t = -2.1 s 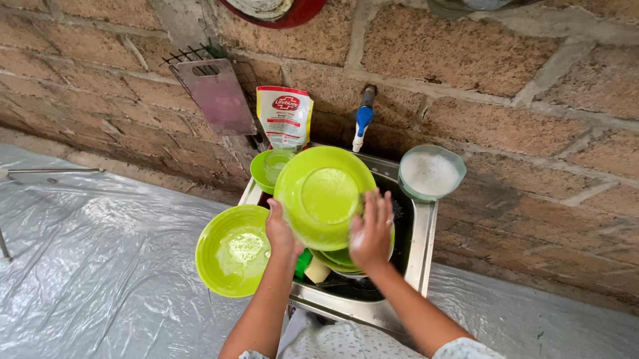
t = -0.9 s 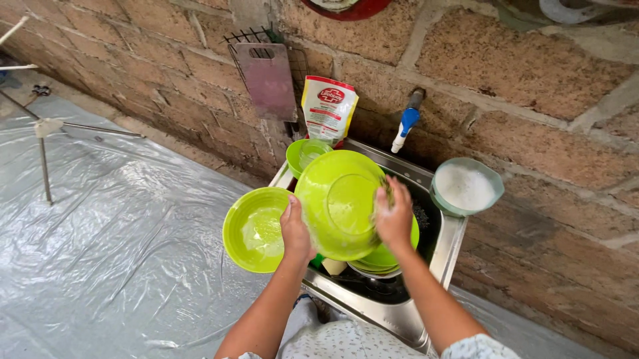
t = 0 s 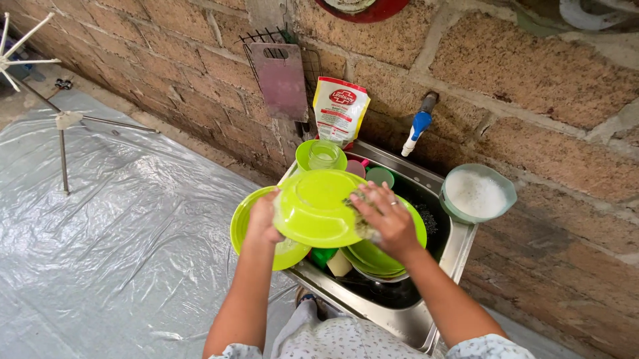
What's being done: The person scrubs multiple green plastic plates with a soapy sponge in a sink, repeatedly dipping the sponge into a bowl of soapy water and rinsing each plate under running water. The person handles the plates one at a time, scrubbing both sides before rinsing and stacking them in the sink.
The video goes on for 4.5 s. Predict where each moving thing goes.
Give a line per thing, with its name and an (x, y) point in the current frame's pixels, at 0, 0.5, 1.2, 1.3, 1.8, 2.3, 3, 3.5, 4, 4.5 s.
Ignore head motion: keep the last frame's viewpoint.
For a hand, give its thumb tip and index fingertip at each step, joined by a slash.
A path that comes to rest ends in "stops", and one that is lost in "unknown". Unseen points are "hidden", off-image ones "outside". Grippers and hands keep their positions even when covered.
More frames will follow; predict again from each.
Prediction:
lime-green deep plastic plate: (321, 206) (348, 195) (363, 202) (360, 200) (351, 204) (346, 202) (353, 205) (311, 210) (272, 224) (269, 226)
soapy yellow-green sponge: (361, 212) (404, 193) (359, 181) (336, 199) (361, 174) (357, 220) (337, 216) (364, 190) (320, 204) (314, 206)
left hand: (280, 191)/(294, 197) (277, 181)/(299, 184) (327, 236)/(329, 206) (323, 235)/(326, 205) (320, 236)/(320, 206) (312, 235)/(312, 204) (311, 236)/(313, 205) (281, 236)/(279, 210) (244, 231)/(235, 239) (242, 235)/(232, 244)
right hand: (360, 216)/(351, 199) (384, 184)/(395, 176) (343, 198)/(339, 169) (323, 220)/(322, 197) (353, 188)/(351, 162) (345, 237)/(330, 222) (320, 233)/(310, 216) (349, 198)/(366, 173) (307, 208)/(321, 200) (310, 211)/(319, 200)

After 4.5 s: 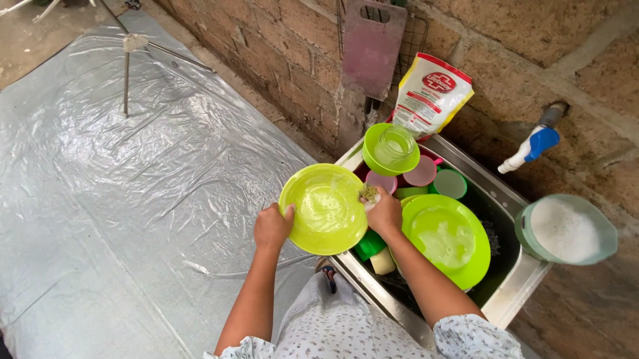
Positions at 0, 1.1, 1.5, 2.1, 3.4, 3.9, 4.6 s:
bright green shallow plastic plate: (442, 242) (423, 234) (414, 232) (415, 228) (420, 226) (418, 221) (447, 233)
soapy yellow-green sponge: (369, 195) (491, 269) (484, 267) (481, 266) (544, 209) (528, 207) (499, 204)
left hand: (291, 207)/(279, 214) (413, 224)/(400, 210) (406, 225)/(388, 212) (421, 223)/(401, 215) (410, 235)/(419, 210) (399, 230)/(407, 208) (426, 249)/(440, 220)
right hand: (365, 200)/(376, 190) (475, 267)/(495, 262) (462, 264)/(489, 265) (462, 263)/(484, 263) (532, 214)/(556, 202) (541, 223)/(550, 205) (469, 200)/(493, 176)

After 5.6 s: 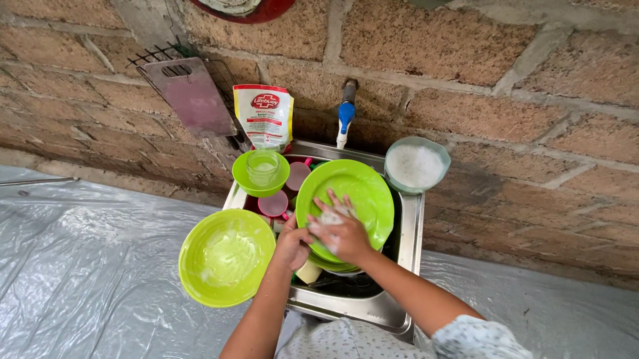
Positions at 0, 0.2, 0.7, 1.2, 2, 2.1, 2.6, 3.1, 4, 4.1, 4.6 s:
bright green shallow plastic plate: (344, 209) (341, 209) (350, 212) (338, 214) (337, 208) (333, 201) (355, 209) (335, 202) (336, 206) (336, 208) (352, 217)
soapy yellow-green sponge: (330, 217) (359, 204) (320, 212) (354, 182) (360, 186) (359, 201) (356, 205) (352, 209) (329, 232) (349, 224) (329, 194)
left hand: (311, 242)/(310, 208) (308, 241)/(307, 210) (311, 243)/(312, 211) (304, 245)/(305, 211) (305, 239)/(302, 207) (304, 235)/(298, 204) (296, 209)/(313, 199) (307, 225)/(298, 204) (304, 218)/(299, 206) (308, 229)/(300, 206) (316, 246)/(318, 214)
right hand: (310, 230)/(307, 223) (343, 218)/(332, 205) (307, 228)/(294, 210) (348, 182)/(345, 158) (352, 186)/(358, 161) (348, 202)/(354, 177) (300, 207)/(295, 174) (339, 219)/(343, 193) (317, 253)/(303, 231) (336, 239)/(324, 217) (303, 214)/(299, 188)

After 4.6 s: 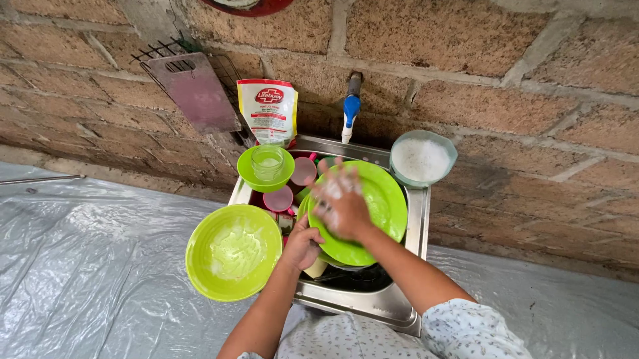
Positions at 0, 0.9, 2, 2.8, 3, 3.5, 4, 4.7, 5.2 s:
bright green shallow plastic plate: (356, 212) (360, 219) (357, 209) (360, 207) (361, 208) (338, 202) (358, 214) (335, 196) (352, 180)
soapy yellow-green sponge: (334, 189) (342, 179) (357, 176) (354, 170) (357, 171) (355, 205) (327, 194) (355, 200) (342, 202)
left hand: (322, 242)/(322, 211) (324, 246)/(324, 216) (317, 210)/(321, 200) (313, 215)/(320, 210) (316, 215)/(322, 209) (293, 210)/(299, 204) (312, 209)/(321, 203) (309, 230)/(298, 201) (322, 219)/(325, 202)
right hand: (309, 210)/(304, 183) (320, 186)/(325, 177) (342, 175)/(343, 147) (334, 176)/(334, 146) (339, 177)/(342, 147) (340, 218)/(330, 200) (313, 209)/(303, 186) (340, 206)/(355, 182) (325, 214)/(342, 188)

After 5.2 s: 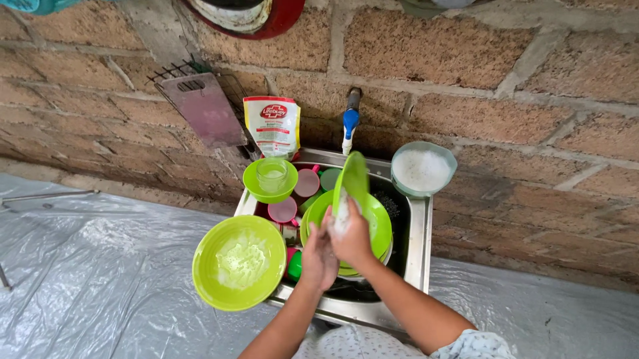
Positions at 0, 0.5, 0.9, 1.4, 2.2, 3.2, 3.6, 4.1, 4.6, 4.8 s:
bright green shallow plastic plate: (351, 189) (351, 205) (348, 200) (353, 208) (356, 215) (343, 215) (333, 205) (334, 195) (336, 212) (333, 207)
soapy yellow-green sponge: (341, 211) (410, 205) (398, 202) (342, 213) (340, 199) (379, 183) (389, 212) (338, 238) (376, 194) (348, 220)
left hand: (322, 227)/(326, 212) (309, 214)/(310, 204) (299, 210)/(306, 203) (332, 241)/(327, 203) (326, 249)/(327, 220) (310, 249)/(312, 220) (299, 241)/(305, 218) (307, 236)/(310, 220) (301, 230)/(307, 216) (309, 235)/(307, 216)
right hand: (325, 223)/(342, 197) (379, 195)/(387, 193) (386, 196)/(398, 193) (322, 226)/(308, 210) (315, 203)/(313, 195) (369, 176)/(366, 167) (378, 208)/(375, 201) (313, 241)/(309, 233) (366, 186)/(366, 188) (329, 224)/(325, 208)

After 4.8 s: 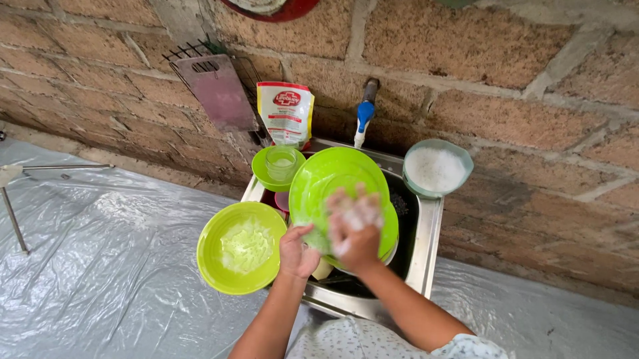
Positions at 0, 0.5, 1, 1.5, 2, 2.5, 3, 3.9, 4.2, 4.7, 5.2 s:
bright green shallow plastic plate: (338, 199) (347, 210) (350, 208) (352, 208) (355, 217) (348, 213) (355, 197) (354, 206) (340, 198) (343, 186) (338, 182)
soapy yellow-green sponge: (353, 213) (376, 190) (353, 200) (335, 216) (362, 191) (373, 182) (331, 214) (353, 175) (386, 181) (365, 219) (333, 200)
left hand: (312, 226)/(311, 207) (323, 252)/(324, 222) (319, 247)/(323, 220) (321, 248)/(326, 222) (328, 255)/(333, 232) (322, 252)/(325, 230) (321, 239)/(323, 219) (321, 238)/(328, 213) (311, 224)/(318, 205) (308, 199)/(325, 191) (309, 213)/(308, 199)
right hand: (333, 216)/(331, 199) (368, 184)/(369, 171) (332, 203)/(326, 187) (311, 227)/(302, 211) (346, 190)/(341, 182) (356, 176)/(358, 157) (306, 224)/(292, 209) (333, 179)/(326, 169) (382, 171)/(379, 159) (344, 225)/(348, 199) (313, 210)/(308, 191)

